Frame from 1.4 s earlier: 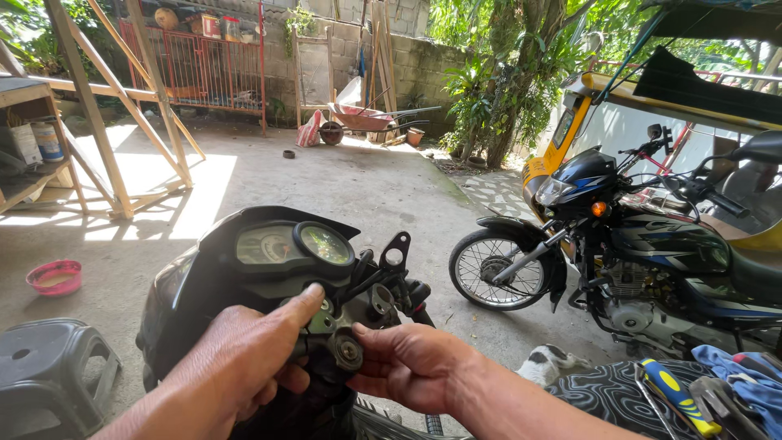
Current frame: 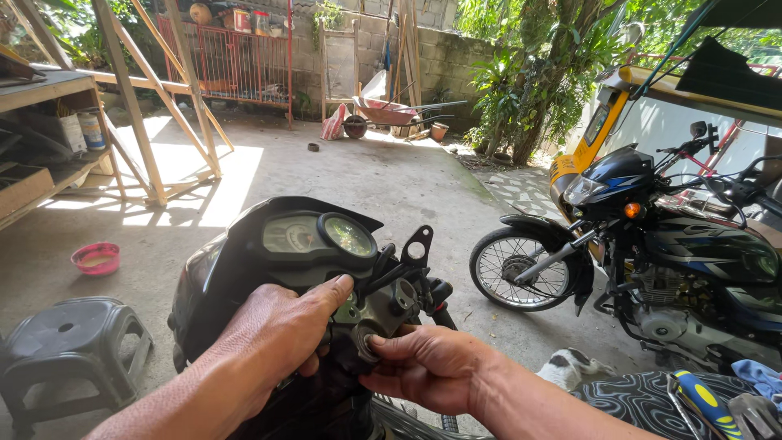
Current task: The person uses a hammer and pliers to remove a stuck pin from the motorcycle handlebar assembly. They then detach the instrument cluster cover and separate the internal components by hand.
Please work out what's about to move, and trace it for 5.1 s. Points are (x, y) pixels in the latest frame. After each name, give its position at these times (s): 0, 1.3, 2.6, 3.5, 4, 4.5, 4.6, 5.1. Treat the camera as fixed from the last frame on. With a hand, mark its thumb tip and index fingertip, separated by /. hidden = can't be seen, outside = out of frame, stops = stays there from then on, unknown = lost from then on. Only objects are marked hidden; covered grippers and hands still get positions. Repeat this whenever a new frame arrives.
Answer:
dark metal top triple clamp: (362, 323) (365, 323) (368, 312) stops
left hand: (344, 280)/(320, 352) (344, 286)/(317, 357) (325, 345)/(342, 354) (318, 336)/(340, 341) (324, 362)/(347, 361) (325, 355)/(346, 355) (326, 359)/(347, 359) (326, 353)/(345, 349)
right hand: (374, 336)/(365, 336) (377, 344)/(373, 347) (384, 373)/(377, 333) (388, 386)/(382, 341) (385, 383)/(378, 335) (390, 393)/(388, 343) (387, 388)/(384, 338) (393, 397)/(396, 351)

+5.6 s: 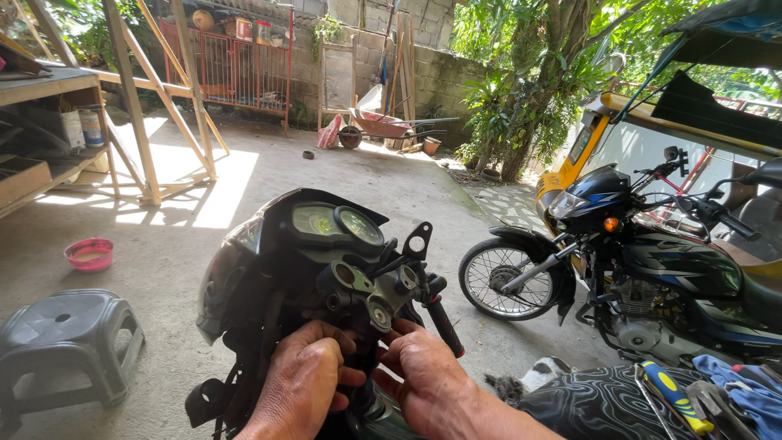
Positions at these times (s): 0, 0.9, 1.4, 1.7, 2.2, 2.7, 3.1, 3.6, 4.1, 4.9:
left hand: (336, 345)/(355, 347) (334, 347)/(352, 350) (336, 326)/(351, 331) (333, 337)/(350, 342) (329, 327)/(348, 329) (334, 346)/(352, 350) (329, 333)/(346, 335) (336, 345)/(352, 349) (328, 334)/(348, 335) (333, 330)/(349, 334)
right hand: (385, 355)/(376, 320) (385, 359)/(374, 323) (381, 374)/(382, 335) (384, 367)/(378, 329) (384, 375)/(389, 339) (389, 357)/(377, 324) (383, 370)/(375, 330) (386, 353)/(379, 321) (378, 368)/(381, 336) (384, 373)/(383, 336)

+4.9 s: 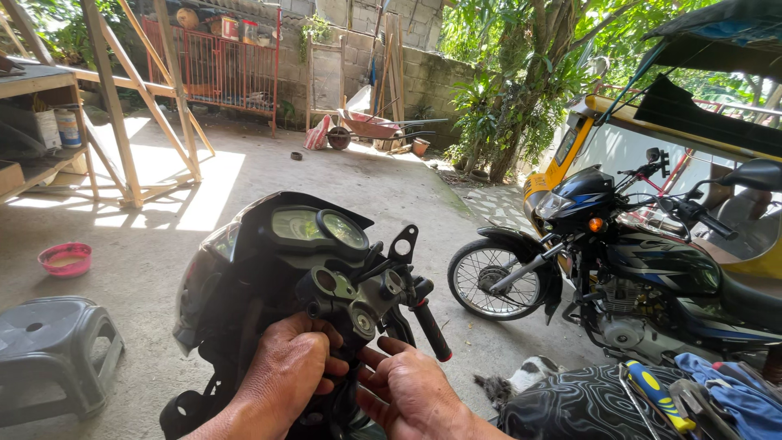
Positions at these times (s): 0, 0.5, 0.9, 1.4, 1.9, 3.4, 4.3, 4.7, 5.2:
dark metal top triple clamp: (352, 299) (359, 298) (356, 299) (360, 300) (357, 298) (365, 303) stops
left hand: (322, 337)/(338, 340) (321, 356)/(337, 357) (323, 346)/(341, 346) (319, 352)/(337, 353) (326, 355)/(345, 355) (331, 360)/(352, 352) (334, 362)/(351, 353) (335, 369)/(353, 363) (332, 368)/(349, 357)
right hand: (374, 379)/(373, 341) (378, 359)/(368, 327) (374, 375)/(371, 338) (377, 356)/(371, 326) (376, 372)/(365, 335) (386, 375)/(383, 341) (397, 370)/(389, 343) (396, 354)/(389, 331) (392, 375)/(384, 346)

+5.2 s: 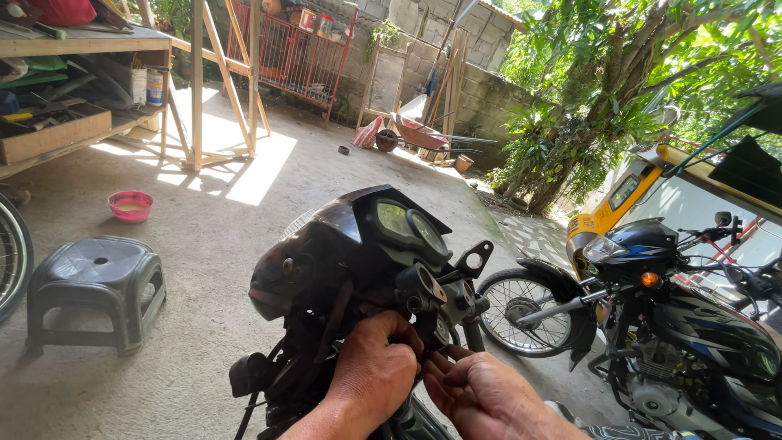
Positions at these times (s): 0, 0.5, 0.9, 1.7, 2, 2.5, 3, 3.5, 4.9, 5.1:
left hand: (401, 357)/(416, 351) (398, 369)/(415, 365) (397, 360)/(417, 348) (394, 340)/(403, 332) (415, 355)/(401, 320) (410, 362)/(394, 323) (410, 361)/(398, 320) (410, 360)/(397, 323) (405, 358)/(398, 330) (402, 360)/(396, 329)
right hand: (445, 378)/(437, 349) (454, 358)/(449, 342) (452, 361)/(444, 345) (456, 353)/(449, 337) (452, 354)/(445, 333) (448, 355)/(444, 341) (445, 356)/(439, 342) (450, 356)/(438, 349) (399, 350)/(407, 349) (403, 348)/(406, 350)

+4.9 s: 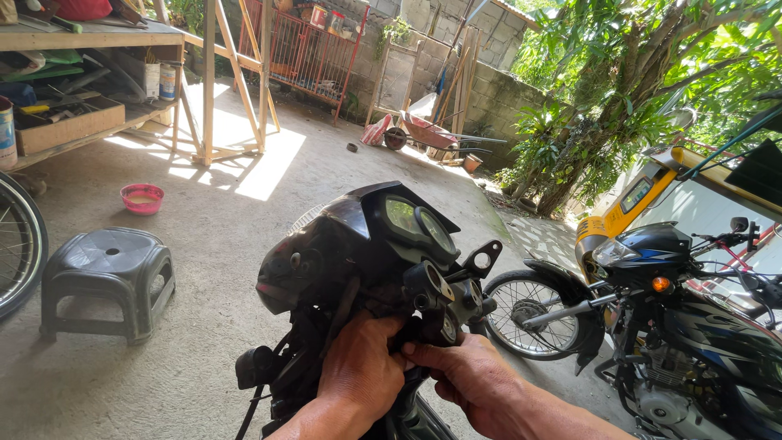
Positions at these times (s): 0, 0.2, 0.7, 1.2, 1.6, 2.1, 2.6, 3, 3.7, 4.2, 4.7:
dark metal top triple clamp: (445, 304) (443, 304) (443, 306) (443, 306) (443, 303) (446, 301) (441, 298) (434, 293) (433, 295) (426, 296) (426, 295)
left hand: (412, 358)/(405, 329) (408, 360)/(403, 329) (409, 358)/(400, 333) (402, 359)/(399, 326) (403, 356)/(403, 328) (410, 342)/(405, 325) (450, 281)/(433, 323) (448, 305)/(428, 329) (440, 329)/(419, 343) (433, 327)/(391, 332) (434, 323)/(412, 324)
right hand: (405, 350)/(413, 349) (409, 347)/(412, 350) (410, 349)/(415, 347) (413, 350)/(416, 345) (410, 348)/(416, 345) (441, 340)/(441, 346) (459, 322)/(451, 328) (449, 317)/(443, 318) (444, 319)/(444, 322) (434, 320)/(430, 325) (433, 318)/(428, 324)

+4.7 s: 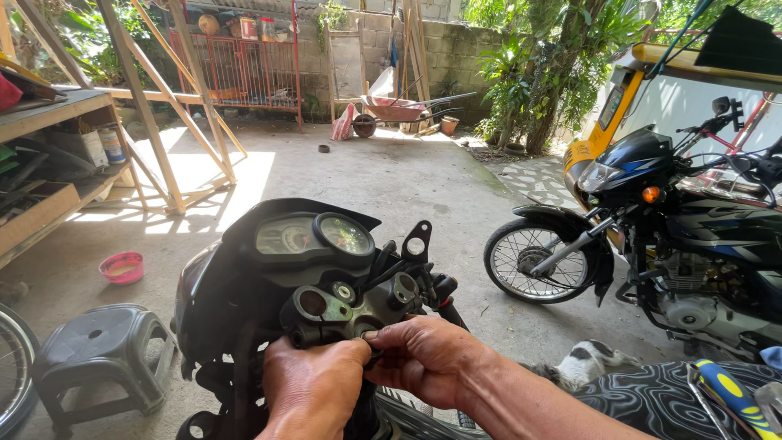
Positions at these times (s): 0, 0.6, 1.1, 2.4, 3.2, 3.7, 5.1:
dark metal top triple clamp: (352, 310) (353, 279) (358, 291) stops
left hand: (361, 342)/(343, 348) (358, 300)/(343, 313) (367, 312)/(354, 329) (365, 322)/(352, 331) (361, 330)/(348, 339) (357, 331)/(345, 341) (301, 318)/(312, 301)
right hand: (369, 331)/(366, 339) (381, 306)/(379, 320) (379, 309)/(369, 313) (388, 299)/(386, 297) (387, 303)/(386, 302) (384, 303)/(383, 303) (379, 297)/(379, 296)

